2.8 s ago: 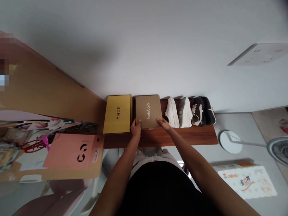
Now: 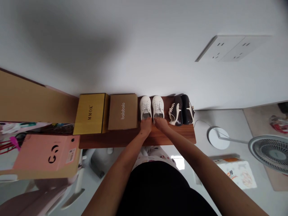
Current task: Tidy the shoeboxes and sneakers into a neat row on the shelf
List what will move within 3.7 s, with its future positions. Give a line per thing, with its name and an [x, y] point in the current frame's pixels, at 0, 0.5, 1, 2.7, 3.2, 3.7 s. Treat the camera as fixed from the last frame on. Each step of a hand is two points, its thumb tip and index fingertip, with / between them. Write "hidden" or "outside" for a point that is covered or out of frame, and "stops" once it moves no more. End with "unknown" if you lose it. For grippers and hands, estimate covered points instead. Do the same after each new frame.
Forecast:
left hand: [151, 121]/[152, 122] [151, 122]/[151, 119] [178, 127]/[175, 122] [180, 121]/[179, 119] [121, 139]/[122, 142] [86, 129]/[87, 130]
right hand: [156, 123]/[155, 123] [157, 125]/[157, 122] [188, 119]/[190, 122] [183, 122]/[184, 119] [145, 150]/[147, 147] [126, 126]/[127, 127]

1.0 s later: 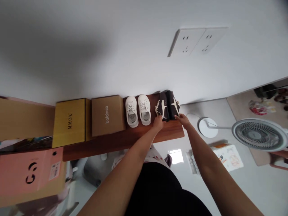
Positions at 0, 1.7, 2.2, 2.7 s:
left hand: [165, 123]/[163, 119] [166, 117]/[166, 116] [107, 145]/[109, 147] [67, 140]/[69, 141]
right hand: [174, 115]/[177, 117] [170, 118]/[171, 115] [133, 151]/[136, 148] [110, 131]/[113, 131]

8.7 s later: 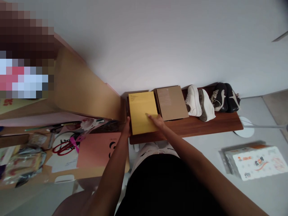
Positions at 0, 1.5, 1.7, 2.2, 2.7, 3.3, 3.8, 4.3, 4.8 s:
left hand: [129, 117]/[137, 117] [141, 123]/[135, 117] unknown
right hand: [148, 115]/[150, 115] [145, 125]/[147, 116] [148, 124]/[153, 114] [156, 123]/[156, 115] [150, 124]/[150, 116] [151, 120]/[150, 115] [152, 119]/[151, 114] [176, 111]/[177, 107] [180, 106]/[183, 101]

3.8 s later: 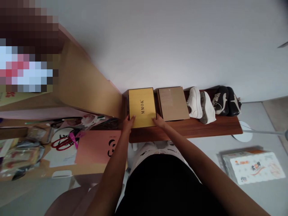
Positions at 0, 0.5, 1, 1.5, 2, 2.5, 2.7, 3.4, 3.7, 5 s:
brown balabala shoebox: [173, 104] [173, 104] [171, 103] [176, 103] [171, 103] [172, 105] [173, 106] [178, 106] [180, 106] [173, 105]
left hand: [135, 116]/[132, 114] [159, 114]/[154, 109] unknown
right hand: [152, 119]/[152, 114] [177, 112]/[178, 108] [181, 108]/[184, 103] [182, 109]/[182, 109] [182, 111]/[179, 108] [180, 119]/[176, 109] [180, 120]/[177, 110] [189, 121]/[191, 109] [196, 121]/[195, 109] [186, 115]/[182, 111]

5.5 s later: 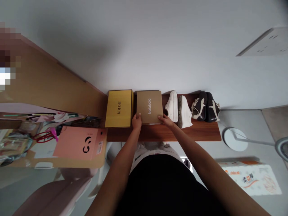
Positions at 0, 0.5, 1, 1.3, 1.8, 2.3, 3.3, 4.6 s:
white sneaker: [184, 112] [184, 112] [186, 112] [187, 111] [184, 106] [183, 107] [182, 109] [182, 109]
left hand: [140, 114]/[139, 113] [145, 115]/[140, 111] [174, 121]/[169, 116] [176, 120]/[173, 116] [175, 119]/[175, 116] [174, 118]/[174, 117] [198, 119]/[194, 114] unknown
right hand: [158, 117]/[158, 114] [165, 120]/[165, 117] unknown

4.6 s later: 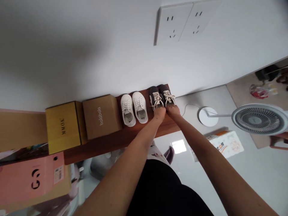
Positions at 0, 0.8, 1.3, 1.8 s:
yellow MMOK shoebox: [64, 126] [64, 126] [48, 133] [75, 125]
right hand: [168, 111]/[168, 110] [112, 139]/[114, 140] [102, 138]/[116, 134] [107, 141]/[105, 137]

